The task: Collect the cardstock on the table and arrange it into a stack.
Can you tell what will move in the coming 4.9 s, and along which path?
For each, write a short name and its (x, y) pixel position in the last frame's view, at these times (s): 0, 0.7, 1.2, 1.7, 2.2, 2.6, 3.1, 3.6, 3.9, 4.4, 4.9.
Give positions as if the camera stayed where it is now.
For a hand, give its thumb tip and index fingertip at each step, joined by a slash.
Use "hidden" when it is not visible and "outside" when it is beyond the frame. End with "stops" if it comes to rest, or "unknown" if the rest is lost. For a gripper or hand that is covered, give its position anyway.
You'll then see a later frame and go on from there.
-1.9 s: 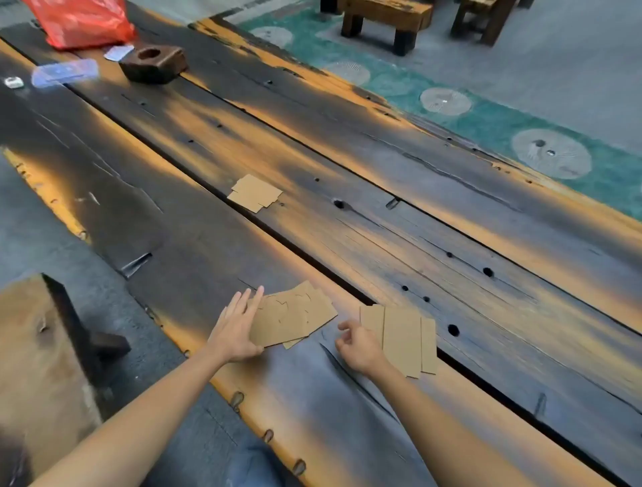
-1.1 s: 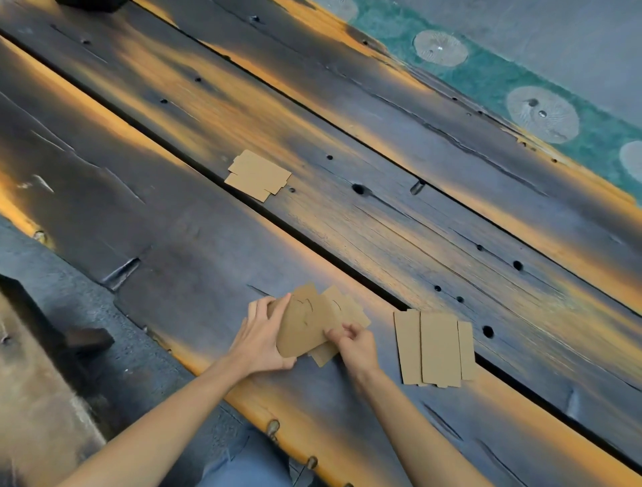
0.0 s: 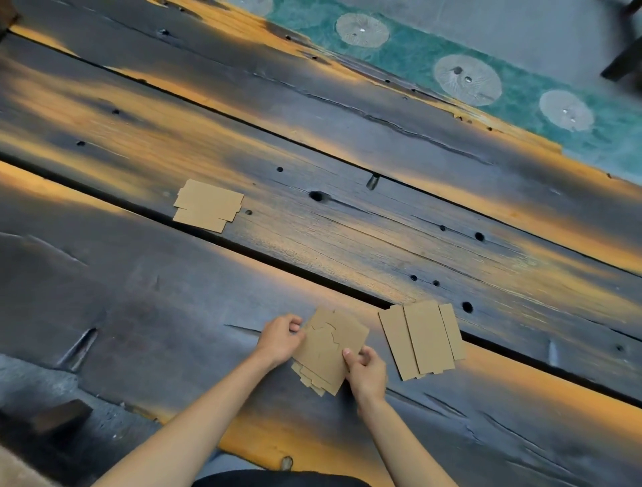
stack of brown die-cut cardstock: (329, 350) (324, 334) (320, 321) (297, 302) (293, 283) (290, 275) (286, 268) (306, 274) (325, 300) (354, 336) (380, 354)
brown tabbed cardstock sheet: (208, 205) (208, 205) (208, 205) (208, 205) (211, 203) (210, 209) (216, 197) (265, 256) (289, 297) (316, 327) hidden
left hand: (301, 331)/(298, 321) (300, 330)/(297, 326) (295, 324)/(307, 307) (277, 301)/(287, 292) (191, 225)/(210, 200) (193, 228)/(215, 201) (205, 201)/(212, 192) (246, 246)/(262, 243) (281, 288)/(298, 281) (318, 319)/(336, 309) (363, 338)/(378, 336)
right hand: (347, 351)/(349, 351) (345, 342)/(350, 328) (344, 322)/(347, 310) (318, 295)/(311, 290) (312, 276)/(305, 275) (308, 267)/(305, 266) (305, 260)/(300, 257) (328, 270)/(321, 263) (348, 297)/(340, 288) (380, 336)/(368, 327) (401, 352)/(391, 345)

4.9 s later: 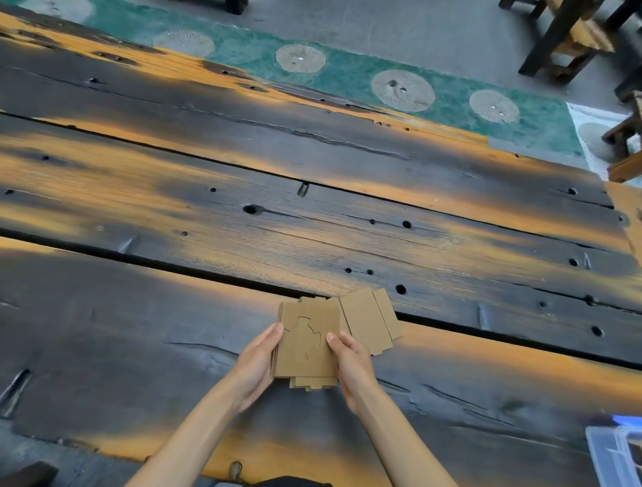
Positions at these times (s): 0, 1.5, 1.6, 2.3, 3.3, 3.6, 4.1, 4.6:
stack of brown die-cut cardstock: (306, 341) (308, 345) (311, 344) (321, 341) (322, 349) (314, 352) (296, 344) (284, 337)
brown tabbed cardstock sheet: (370, 320) (371, 310) (376, 308) (370, 319) (332, 340) (331, 340) hidden hidden
brown tabbed cardstock sheet: (346, 327) (346, 327) (346, 327) (346, 327) (346, 327) (356, 322) (351, 334) (363, 329)
left hand: (283, 327)/(301, 324) (298, 355)/(297, 344) (300, 353)/(300, 343) (315, 351)/(313, 341) (312, 360)/(310, 350) (297, 364)/(297, 353) (277, 358)/(280, 347) (262, 353)/(266, 343)
right hand: (328, 337)/(320, 333) (364, 327)/(371, 316) (376, 323)/(379, 315) (399, 321)/(401, 313) (354, 332)/(355, 332) (367, 321)/(379, 311) (356, 326)/(368, 304) (374, 322)/(384, 307)

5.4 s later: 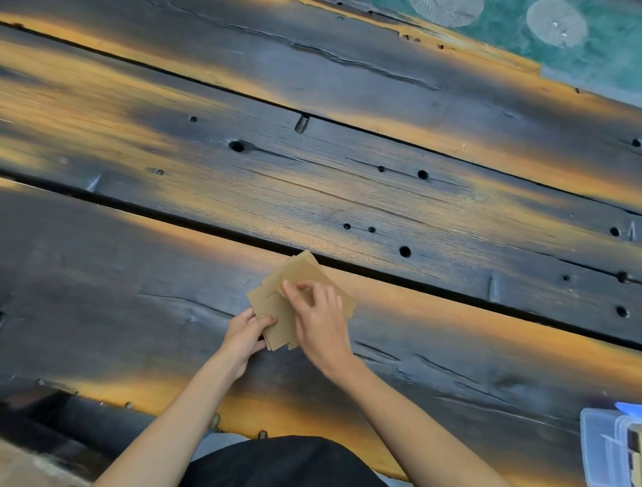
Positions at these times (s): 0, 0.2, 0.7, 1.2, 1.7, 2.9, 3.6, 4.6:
stack of brown die-cut cardstock: (295, 298) (296, 298) (299, 299) (295, 302) (296, 302) (293, 308) (298, 313) (325, 286)
brown tabbed cardstock sheet: (317, 286) (305, 288) (298, 290) (290, 296) (298, 300) hidden hidden hidden
left hand: (274, 319)/(276, 309) (268, 312)/(276, 308) (273, 318)/(278, 308) (280, 317)/(276, 308) (289, 309)/(282, 296) (267, 306)/(267, 295) (278, 297)/(277, 291) (308, 295)/(314, 267)
right hand: (304, 311)/(288, 281) (293, 324)/(281, 285) (280, 326)/(278, 296) (330, 286)/(338, 265) (322, 308)/(330, 283) (394, 292)/(390, 287) (340, 302)/(333, 297) (362, 277)/(368, 263)

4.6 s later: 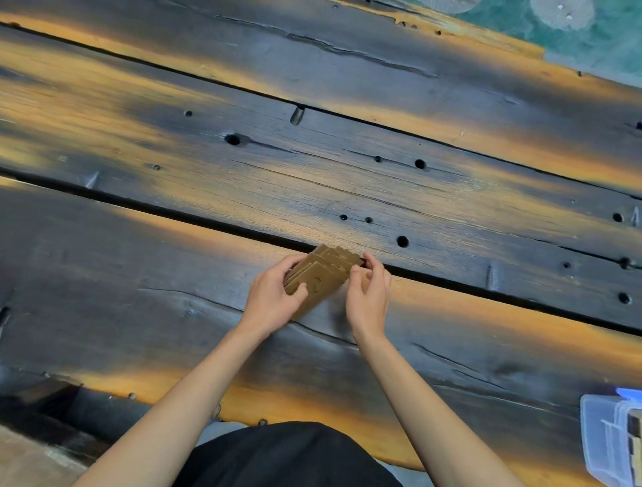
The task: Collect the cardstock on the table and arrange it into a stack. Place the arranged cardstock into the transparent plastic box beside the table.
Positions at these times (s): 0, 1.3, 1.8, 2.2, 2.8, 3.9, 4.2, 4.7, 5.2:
stack of brown die-cut cardstock: (321, 276) (318, 291) (332, 305) (373, 329) (426, 381) outside outside outside outside
left hand: (303, 285)/(309, 257) (307, 308)/(295, 275) (302, 314)/(304, 289) (335, 337)/(331, 313) (383, 375)/(383, 351) outside/(554, 453) outside/(623, 479) outside outside
right hand: (358, 267)/(364, 253) (359, 282)/(341, 281) (378, 295)/(357, 292) (416, 314)/(394, 305) (453, 380)/(453, 359) outside outside outside outside

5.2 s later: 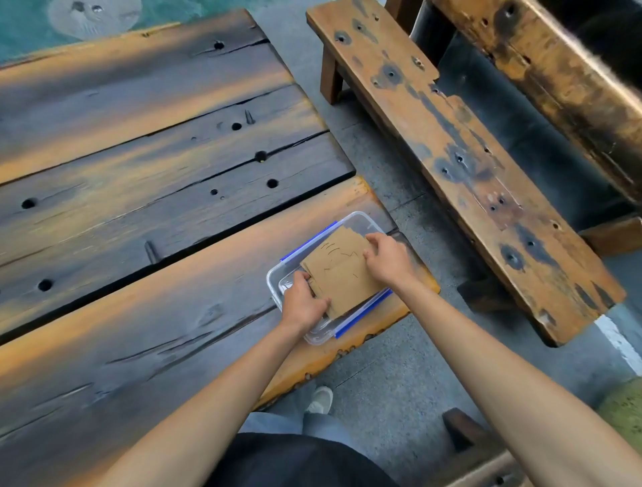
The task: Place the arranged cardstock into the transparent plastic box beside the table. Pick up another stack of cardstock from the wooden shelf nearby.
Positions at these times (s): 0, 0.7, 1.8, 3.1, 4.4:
left hand: (327, 299)/(312, 279) (326, 296)/(317, 282) (418, 307)/(425, 264) outside unknown
right hand: (367, 249)/(367, 237) (365, 250)/(366, 238) (463, 310)/(475, 293) outside unknown

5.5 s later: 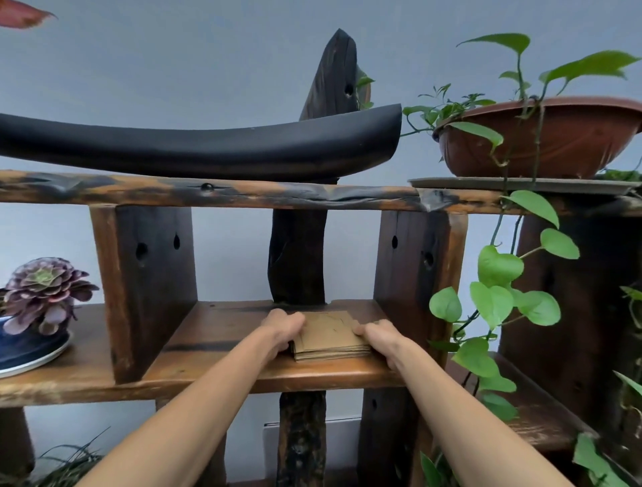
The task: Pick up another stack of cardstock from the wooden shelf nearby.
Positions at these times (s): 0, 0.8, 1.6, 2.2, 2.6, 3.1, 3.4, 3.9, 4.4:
thick stack of brown cardstock: (329, 333) (341, 321) (329, 328) (268, 418) outside outside outside hidden hidden
left hand: (300, 318)/(291, 323) (308, 323)/(306, 301) (296, 332)/(297, 307) (217, 427)/(218, 398) outside outside unknown
right hand: (354, 328)/(367, 330) (366, 328)/(365, 323) (359, 335)/(361, 317) (313, 413)/(307, 393) outside outside outside unknown

